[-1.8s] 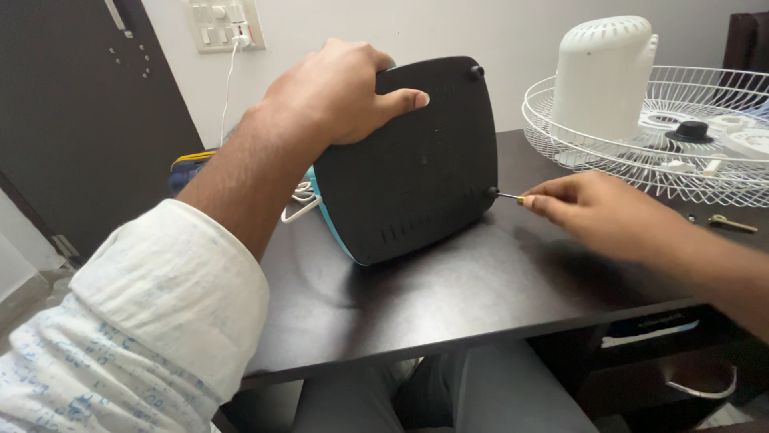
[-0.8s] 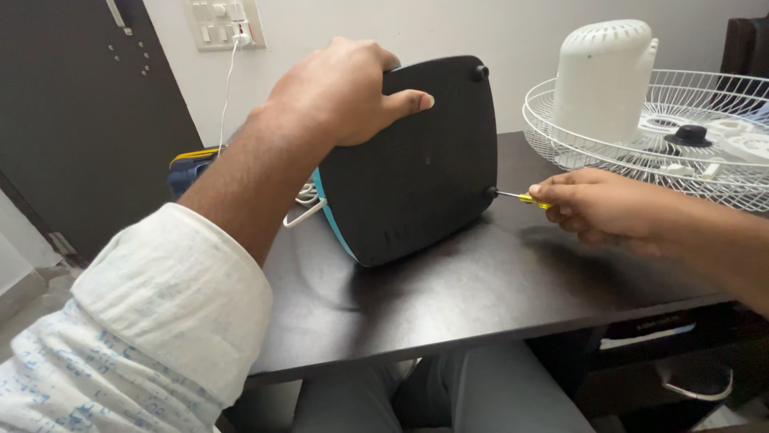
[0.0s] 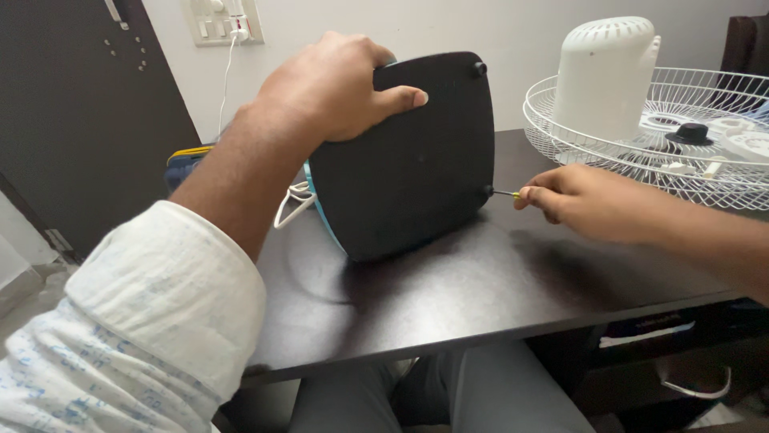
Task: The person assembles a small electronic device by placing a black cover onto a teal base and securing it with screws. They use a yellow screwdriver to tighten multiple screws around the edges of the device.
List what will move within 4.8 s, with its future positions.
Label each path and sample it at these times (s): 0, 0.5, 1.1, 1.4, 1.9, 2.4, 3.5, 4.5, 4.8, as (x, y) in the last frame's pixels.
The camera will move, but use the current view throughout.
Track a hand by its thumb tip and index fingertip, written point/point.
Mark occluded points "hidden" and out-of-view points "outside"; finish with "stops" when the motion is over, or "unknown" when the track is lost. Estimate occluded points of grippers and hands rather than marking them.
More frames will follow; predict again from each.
yellow screwdriver: (517, 195) (522, 197) (511, 190) (523, 195) (542, 169) (529, 170) (706, 186) (672, 185) (590, 143)
black rubber foot with screw: hidden hidden hidden hidden (682, 228) (682, 228) (682, 228) (638, 219) (528, 181)
left hand: (422, 102)/(384, 70) (408, 103)/(369, 76) (406, 102)/(367, 77) (409, 101)/(370, 73) (405, 107)/(375, 63) (406, 107)/(375, 62) (409, 97)/(390, 45) (379, 60)/(371, 25) (306, 84)/(298, 65)
right hand: (521, 191)/(523, 207) (517, 205)/(520, 203) (516, 181)/(510, 210) (533, 185)/(519, 208) (503, 219)/(523, 191) (498, 208)/(511, 188) (674, 210)/(671, 213) (633, 217)/(641, 209) (555, 183)/(554, 175)

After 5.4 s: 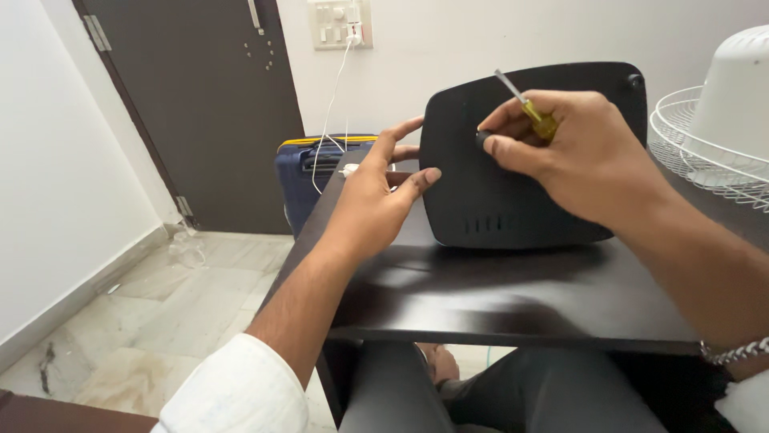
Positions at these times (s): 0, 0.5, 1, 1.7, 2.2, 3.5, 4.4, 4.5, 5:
black and teal fan base: (517, 162) (525, 169) (525, 169) (525, 169) (537, 159) (538, 161) (538, 162) (540, 162) (535, 158)
yellow screwdriver: (533, 112) (553, 81) (536, 95) (531, 109) (575, 43) (543, 80) (551, 77) (552, 76) (556, 72)
black rubber foot with screw: (483, 140) (478, 102) (456, 118) (441, 126) (443, 106) (457, 104) stops
left hand: (435, 176)/(420, 121) (463, 134)/(454, 99) (464, 127)/(470, 105) (448, 137)/(450, 115) (442, 115)/(441, 101) (452, 110)/(447, 105) (453, 94)/(455, 100) (456, 102)/(460, 99) (463, 118)/(465, 98)
right hand: (491, 144)/(487, 132) (497, 105)/(496, 94) (484, 121)/(478, 115) (484, 130)/(467, 127) (521, 64)/(535, 31) (511, 94)/(520, 70) (517, 94)/(524, 66) (521, 95)/(528, 64) (537, 80)/(565, 45)

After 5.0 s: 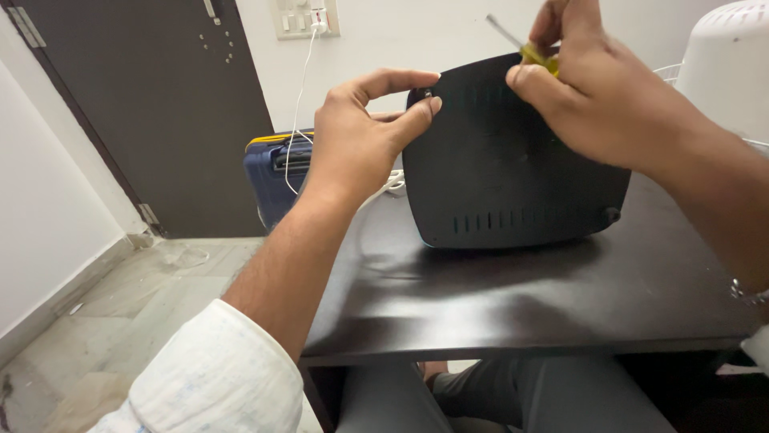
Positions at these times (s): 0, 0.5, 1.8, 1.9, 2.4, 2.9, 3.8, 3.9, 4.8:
yellow screwdriver: (531, 55) (511, 73) (490, 75) (485, 75) (508, 87) stops
black rubber foot with screw: (422, 96) (418, 95) (413, 91) (407, 87) (414, 91) (414, 91) (419, 89) stops
left hand: (434, 110)/(435, 87) (430, 99)/(424, 77) (405, 86)/(413, 88) (396, 83)/(407, 88) (406, 97)/(411, 89) (409, 94)/(412, 89) (413, 92)/(410, 87) (415, 94)/(412, 90) (423, 93)/(417, 85)
right hand: (511, 65)/(539, 25) (506, 89)/(515, 75) (490, 89)/(480, 39) (492, 89)/(487, 33) (480, 101)/(501, 56) (484, 105)/(501, 58) (482, 103)/(494, 57) (484, 103)/(495, 54) (497, 100)/(499, 47)

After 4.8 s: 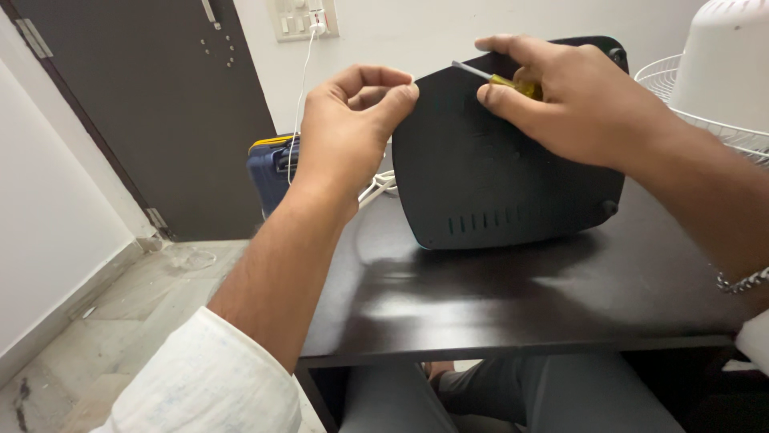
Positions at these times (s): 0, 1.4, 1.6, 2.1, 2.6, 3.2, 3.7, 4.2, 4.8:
black and teal fan base: (508, 147) (500, 151) (497, 151) (496, 150) (486, 157) (494, 154) stops
yellow screwdriver: (502, 82) (498, 90) (495, 89) (477, 64) (449, 87) (461, 76) (450, 69) (449, 76) (441, 88)
left hand: (414, 90)/(409, 82) (420, 104)/(416, 84) (420, 103)/(418, 83) (421, 99)/(419, 84) (421, 100)/(421, 85) (426, 101)/(421, 75) stops
right hand: (489, 96)/(491, 42) (478, 96)/(480, 75) (472, 94)/(474, 69) (442, 64)/(473, 17) (458, 100)/(431, 15) (454, 96)/(465, 30) (468, 80)/(453, 27) (471, 78)/(456, 44) (462, 93)/(438, 64)

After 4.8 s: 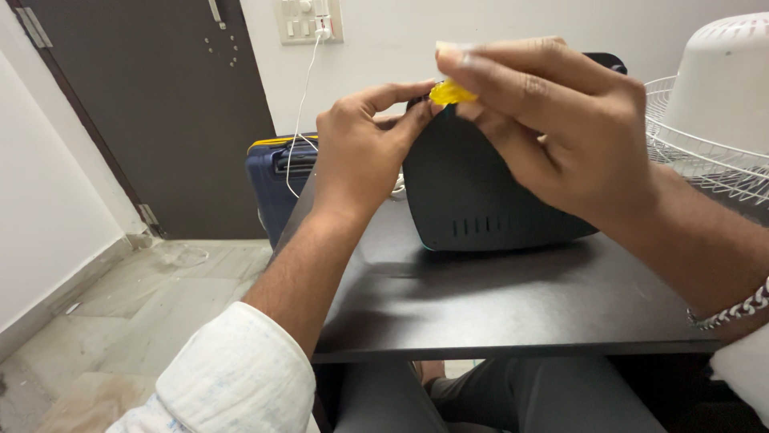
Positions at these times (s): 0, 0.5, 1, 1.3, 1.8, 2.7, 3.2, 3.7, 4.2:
yellow screwdriver: (452, 94) (448, 96) (466, 91) (470, 86) (470, 72) (464, 84) (471, 76) (464, 97) (460, 108)
right hand: (471, 99)/(452, 70) (451, 114)/(454, 81) (477, 99)/(472, 67) (467, 106)/(472, 79) (479, 87)/(488, 42) (470, 116)/(479, 76) (473, 117)/(481, 84) (461, 135)/(477, 75) (463, 140)/(461, 101)

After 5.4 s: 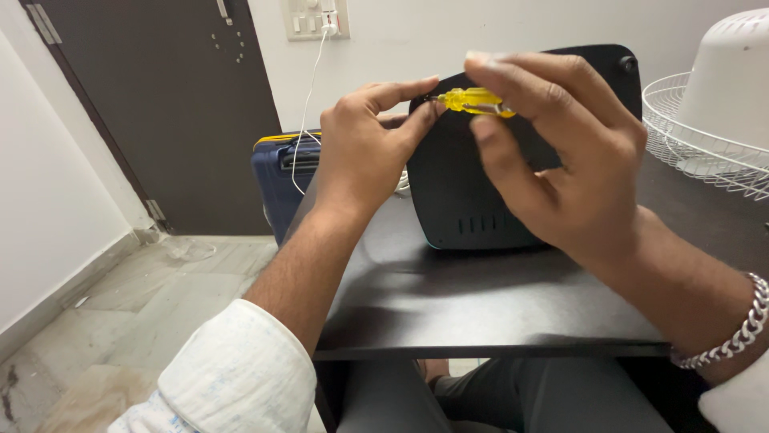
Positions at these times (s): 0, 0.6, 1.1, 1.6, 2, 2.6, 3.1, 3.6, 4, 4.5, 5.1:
black and teal fan base: (487, 168) (505, 167) (509, 163) (506, 162) (508, 164) (509, 162) (497, 176) (501, 161) stops
yellow screwdriver: (472, 101) (472, 94) (466, 105) (461, 98) (469, 107) (501, 99) (457, 99) (487, 103) (509, 117) (497, 117) (495, 106)
left hand: (438, 106)/(437, 81) (441, 106)/(435, 82) (438, 105)/(437, 80) (437, 108)/(434, 75) (432, 104)/(440, 90) (446, 103)/(435, 72) (446, 102)/(437, 81) (457, 126)/(430, 65) (454, 135)/(427, 75) stops
right hand: (482, 119)/(483, 74) (463, 114)/(467, 76) (459, 131)/(456, 86) (471, 112)/(462, 71) (440, 115)/(459, 89) (498, 116)/(483, 93) (481, 93)/(475, 96) (493, 123)/(486, 92) (517, 133)/(506, 105) (487, 128)/(477, 105) (495, 130)/(466, 98)

